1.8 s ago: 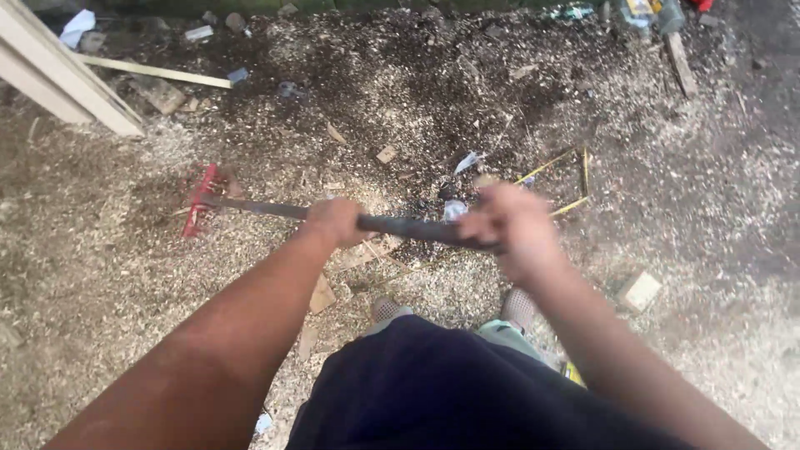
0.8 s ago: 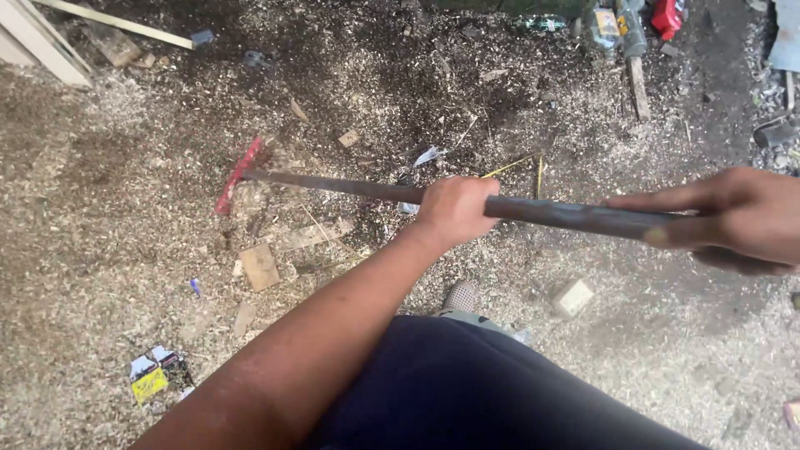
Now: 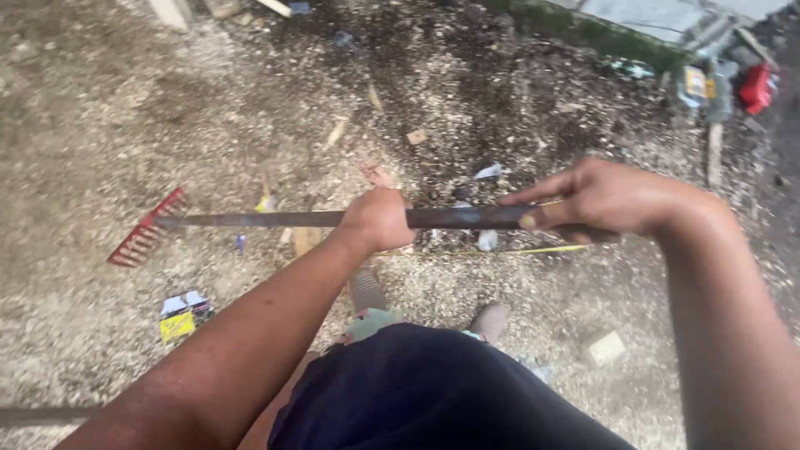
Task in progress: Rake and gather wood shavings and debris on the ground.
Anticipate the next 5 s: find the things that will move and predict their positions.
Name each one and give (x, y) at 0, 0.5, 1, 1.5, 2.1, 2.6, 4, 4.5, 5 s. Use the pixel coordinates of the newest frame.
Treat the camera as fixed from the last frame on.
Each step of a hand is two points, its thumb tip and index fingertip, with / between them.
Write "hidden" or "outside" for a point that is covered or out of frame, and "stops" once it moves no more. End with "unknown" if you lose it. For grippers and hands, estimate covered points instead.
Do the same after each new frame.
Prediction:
rake with red head: (331, 219) (257, 237) (382, 172) (561, 135) (405, 86) (276, 104) (566, 178) (398, 194) (269, 190)
flattened yellow printed carton: (182, 316) (182, 316) (238, 263) (254, 301) stops
small white wrapper scrap: hidden hidden hidden hidden hidden hidden hidden (345, 163) (287, 161)
left hand: (409, 231)/(410, 224) (291, 248)/(288, 242) (412, 184)/(397, 186) (621, 132)/(604, 133) (436, 113)/(431, 106) (344, 151)/(334, 143) (587, 201)/(580, 194) (426, 211)/(422, 205) (315, 216)/(311, 209)
right hand: (525, 225)/(511, 211) (342, 157)/(341, 168) (574, 28)/(588, 73) outside (653, 15)/(655, 49) (381, 138)/(350, 122) (760, 216)/(715, 196) (554, 218)/(534, 201) (372, 232)/(347, 207)

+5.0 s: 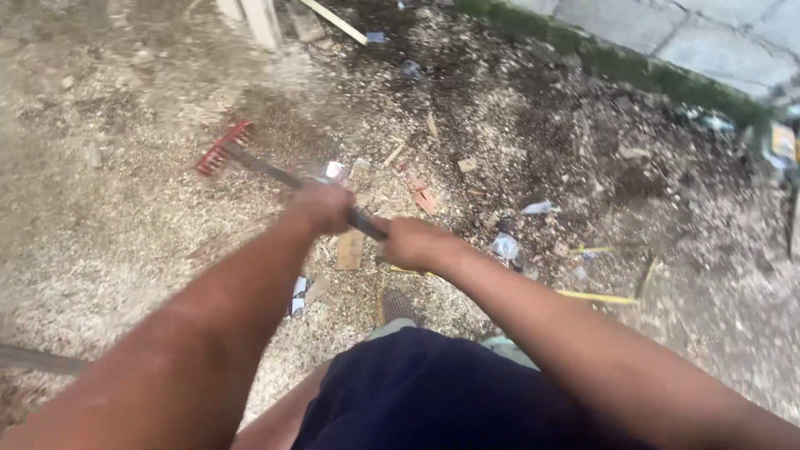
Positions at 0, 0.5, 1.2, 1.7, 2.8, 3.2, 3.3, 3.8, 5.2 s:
rake with red head: (312, 194) (448, 237) (480, 242) (422, 244) (322, 265) (434, 277) (457, 274) (521, 288) (439, 289)
left hand: (349, 224)/(347, 217) (521, 276)/(515, 265) (492, 240)/(478, 242) (447, 235)/(458, 241) (369, 256)/(373, 255) (451, 256)/(456, 261) (468, 254)/(473, 259) (529, 255)/(528, 256) (471, 271)/(461, 276)
right hand: (396, 244)/(377, 219) (558, 287)/(531, 255) (615, 287)/(601, 271) (540, 301)/(548, 293) (386, 300)/(409, 299) (529, 311)/(543, 309) (568, 311)/(580, 311) (742, 335)/(761, 328) (553, 300)/(574, 295)

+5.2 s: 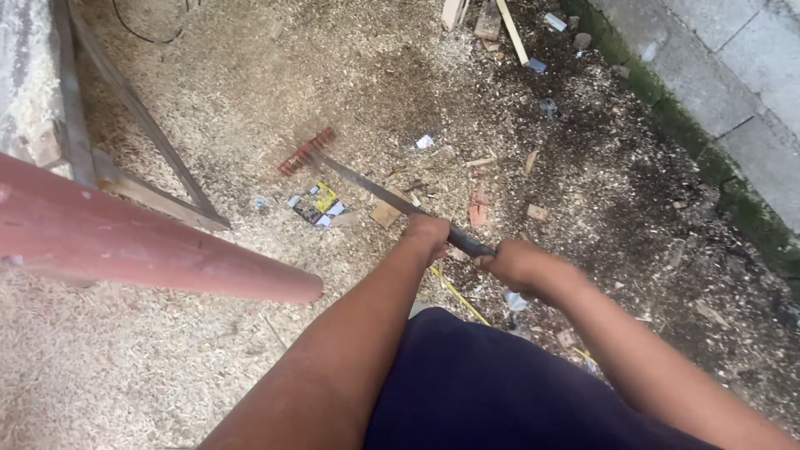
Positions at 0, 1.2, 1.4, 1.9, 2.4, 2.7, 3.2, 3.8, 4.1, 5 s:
rake with red head: (406, 207) (440, 282) (382, 262) (374, 294) (601, 425) outside (519, 294) (513, 355) outside (520, 350)
flattened yellow printed carton: (318, 204) (322, 233) (310, 229) (311, 240) (430, 345) hidden hidden hidden hidden hidden
small yellow and blue wrapper: hidden hidden hidden hidden hidden (489, 368) (372, 205) stops
brown cardboard rectangle: (386, 211) (386, 211) (386, 211) (386, 211) outside hidden hidden hidden outside outside
small white wrapper scrap: (425, 143) (425, 143) (425, 143) (425, 143) (425, 143) (425, 143) (425, 143) (485, 253) hidden hidden
flat orange scrap: (479, 206) (479, 206) (479, 206) (479, 206) (479, 206) (479, 206) (479, 206) (479, 206) (572, 409) hidden
left hand: (444, 224)/(435, 227) (444, 257)/(444, 266) (395, 239)/(395, 247) (407, 275)/(410, 284) (592, 382)/(583, 381) (647, 421)/(630, 417) (527, 311)/(522, 310) (521, 347)/(517, 361) (578, 443)/outside (525, 313)/(511, 319)
right hand: (478, 261)/(500, 276) (521, 382)/(559, 410) (446, 353)/(476, 362) (458, 393)/(457, 360) outside outside outside/(588, 409) outside outside outside

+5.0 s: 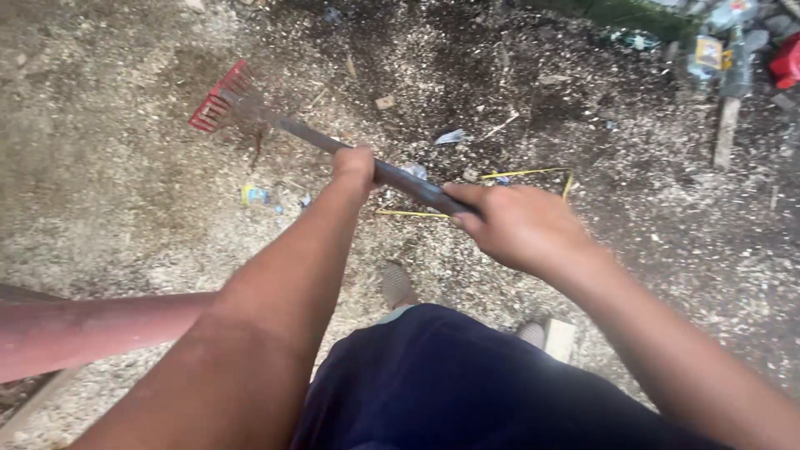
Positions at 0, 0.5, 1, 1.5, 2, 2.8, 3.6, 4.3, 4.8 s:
rake with red head: (356, 160) (353, 186) (468, 249) (491, 233) (340, 138) (529, 358) (375, 195) (447, 289) (347, 264)
flattened yellow printed carton: hidden hidden (336, 217) (344, 224) (291, 214) stops
long bent yellow strip: (425, 214) (425, 214) (425, 214) (425, 214) (425, 214) (514, 344) (522, 223) stops
long pale wood sliver: hidden hidden hidden (389, 149) (278, 129) (336, 240) (362, 206) stops
left hand: (370, 147)/(372, 164) (392, 198)/(390, 214) (474, 239)/(451, 250) (478, 212)/(471, 227) (382, 172)/(386, 181) (531, 320)/(515, 310) (419, 213)/(408, 206) (444, 289)/(453, 277) (353, 272)/(355, 266)
right hand: (457, 220)/(447, 192) (445, 245)/(427, 213) (638, 335)/(606, 290) (689, 308)/(654, 276) (395, 213)/(386, 184) outside (401, 314)/(410, 289) outside/(546, 439) (450, 403)/(461, 370)

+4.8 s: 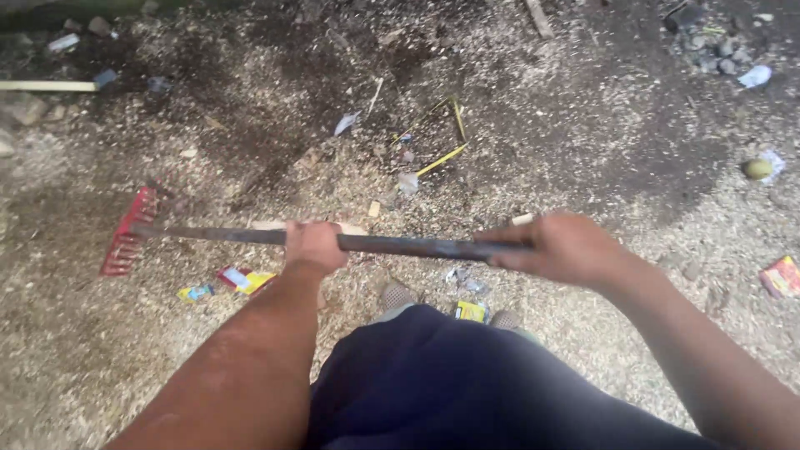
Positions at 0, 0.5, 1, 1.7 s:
rake with red head: (338, 241) (349, 248) (528, 213) (644, 189)
flattened yellow printed carton: (245, 280) (245, 280) (409, 255) (536, 201)
small yellow and blue wrapper: (195, 292) (195, 292) (391, 245) (494, 205)
long pale wood sliver: (306, 226) (306, 226) (306, 226) (443, 150)
left hand: (344, 254)/(341, 250) (342, 256)/(333, 252) (475, 227)/(464, 219) (629, 203)/(612, 197)
right hand: (497, 270)/(486, 247) (495, 132)/(514, 178) (775, 90)/outside outside

